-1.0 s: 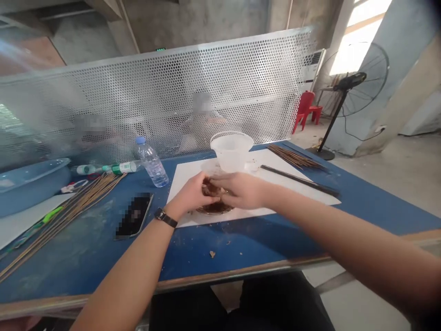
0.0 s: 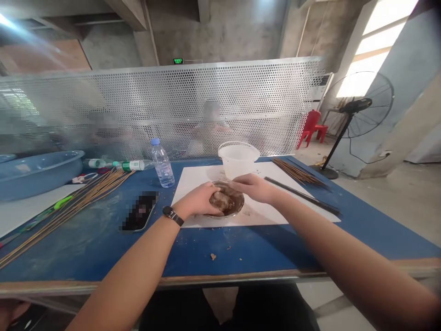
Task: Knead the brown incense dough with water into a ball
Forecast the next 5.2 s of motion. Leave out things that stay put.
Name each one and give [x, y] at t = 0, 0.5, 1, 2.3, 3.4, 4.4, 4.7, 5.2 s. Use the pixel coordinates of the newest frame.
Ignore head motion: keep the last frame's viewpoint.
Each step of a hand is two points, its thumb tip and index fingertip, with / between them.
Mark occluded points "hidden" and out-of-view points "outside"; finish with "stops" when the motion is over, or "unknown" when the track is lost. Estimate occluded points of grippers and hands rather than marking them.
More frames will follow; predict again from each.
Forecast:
brown incense dough: [222, 200] [220, 196] [222, 200] [225, 211] [222, 208] [222, 208] [220, 209] [216, 216]
left hand: [223, 215]/[223, 199] [215, 203]/[223, 182] [229, 203]/[228, 193] [230, 207]/[226, 206] [233, 194]/[228, 196] [236, 197]/[230, 198] [238, 201]/[219, 203] [231, 200]/[229, 198]
right hand: [227, 183]/[231, 194] [221, 208]/[217, 197] [232, 184]/[236, 187] [232, 192]/[232, 194] [237, 192]/[238, 193] [237, 190]/[239, 192] [236, 187]/[236, 189] [234, 186]/[236, 189]

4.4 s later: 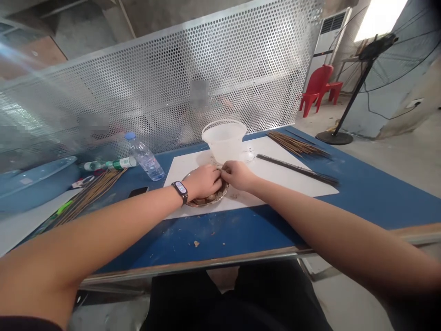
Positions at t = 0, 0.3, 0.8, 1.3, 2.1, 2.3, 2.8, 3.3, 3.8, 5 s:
brown incense dough: [209, 196] [204, 198] [203, 205] [206, 194] [206, 193] [208, 185] [211, 182] stops
shallow steel bowl: [205, 188] [203, 189] [198, 191] [203, 187] [206, 185] [208, 184] [211, 179] stops
left hand: [222, 183]/[217, 184] [220, 188]/[203, 192] [215, 188]/[215, 185] [217, 189]/[203, 196] [220, 183]/[213, 186] [214, 193]/[211, 185] [213, 189]/[209, 182] [213, 186]/[209, 180] [216, 198]/[214, 180] [217, 198]/[217, 177]
right hand: [222, 176]/[224, 177] [221, 173]/[221, 175] [215, 173]/[217, 175] [219, 173]/[221, 174] [224, 170]/[224, 175] [224, 167]/[224, 171] [222, 157]/[225, 163] [222, 136]/[222, 144] [232, 143]/[233, 140] [239, 148]/[236, 147]

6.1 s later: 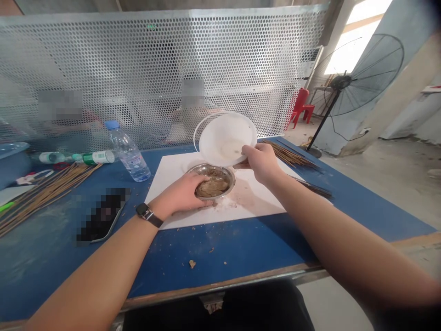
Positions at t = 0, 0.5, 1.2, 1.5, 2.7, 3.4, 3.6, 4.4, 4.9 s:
brown incense dough: [212, 188] [212, 188] [211, 188] [213, 185] [195, 163] [196, 165] [194, 160] [194, 165] [162, 140]
shallow steel bowl: [211, 183] [211, 183] [211, 184] [211, 182] [209, 182] [208, 181] [208, 177] [203, 177] [210, 151]
translucent white plastic bucket: [228, 139] [228, 139] [229, 140] [234, 142] [239, 146] stops
left hand: [216, 205]/[214, 181] [215, 205]/[215, 181] [216, 204]/[216, 180] [215, 196]/[212, 181] [198, 167]/[190, 145] [199, 167]/[193, 153] [194, 158]/[191, 152] [195, 159]/[187, 156] [150, 134]/[151, 134]
right hand: [242, 152]/[240, 152] [242, 152]/[240, 152] [244, 151]/[243, 151] [246, 149]/[247, 147] [226, 171]/[232, 173] [228, 180]/[227, 176] [230, 177]/[230, 172] [218, 184]/[220, 174] [232, 160]/[229, 152]

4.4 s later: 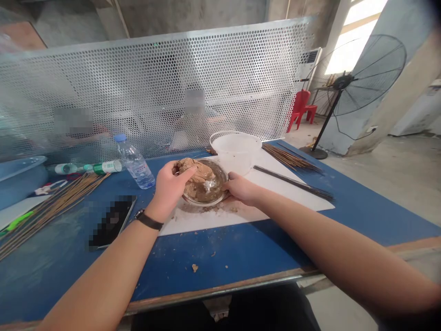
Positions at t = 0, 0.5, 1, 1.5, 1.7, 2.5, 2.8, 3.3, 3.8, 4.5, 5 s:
brown incense dough: [196, 172] [165, 150] [179, 159] [185, 165] [185, 165] [186, 166] [191, 181] [197, 194] [195, 192] [199, 194] [200, 192]
shallow steel bowl: [205, 183] [209, 158] [244, 118] [241, 115] [247, 116] [202, 186] [201, 198] [200, 201] [203, 202] [202, 196] [202, 196]
translucent white plastic bucket: [236, 152] [236, 152] [236, 152] [236, 152] [236, 152] [236, 152] [236, 152] [236, 152] [236, 152] [229, 150] [225, 150]
left hand: [196, 166]/[189, 163] [154, 145]/[155, 145] [172, 153]/[174, 152] [182, 157]/[183, 157] [183, 157]/[184, 158] [187, 163]/[179, 159] [196, 181]/[194, 173] [200, 199]/[196, 194] [204, 187]/[193, 194] [205, 197]/[194, 198] [206, 196]/[198, 195]
right hand: [219, 189]/[221, 180] [231, 166]/[228, 159] [254, 135]/[259, 124] [258, 130]/[261, 114] [259, 130]/[262, 121] [222, 183]/[220, 180] [222, 194]/[219, 190] [223, 196]/[219, 192] [226, 196]/[223, 194] unknown

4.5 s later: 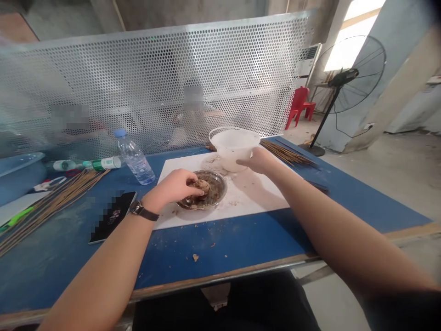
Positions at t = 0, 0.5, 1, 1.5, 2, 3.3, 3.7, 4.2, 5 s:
translucent white plastic bucket: [228, 146] [224, 145] [218, 144] stops
left hand: [205, 192]/[194, 193] [206, 190]/[198, 190] [211, 188]/[204, 185] [211, 191]/[207, 185] [210, 192]/[204, 190] [200, 192]/[195, 191] [202, 196]/[195, 196] [207, 191]/[206, 187] [198, 194]/[199, 191]

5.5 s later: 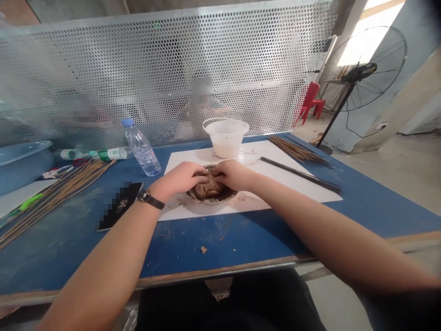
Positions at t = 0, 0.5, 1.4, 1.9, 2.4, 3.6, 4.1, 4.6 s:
brown incense dough: [209, 187] [212, 190] [216, 183] [216, 183] [219, 194] [205, 184] [194, 160] [199, 162]
left hand: [207, 181]/[211, 179] [206, 197]/[203, 193] [221, 186]/[218, 179] [222, 184]/[219, 176] [216, 193]/[213, 191] [206, 186]/[209, 175] [193, 147]/[202, 154] [196, 153]/[202, 152]
right hand: [217, 180]/[214, 183] [220, 194]/[221, 192] [227, 187]/[222, 189] [230, 182]/[226, 186] [226, 188]/[224, 187] [214, 167]/[215, 169] unknown

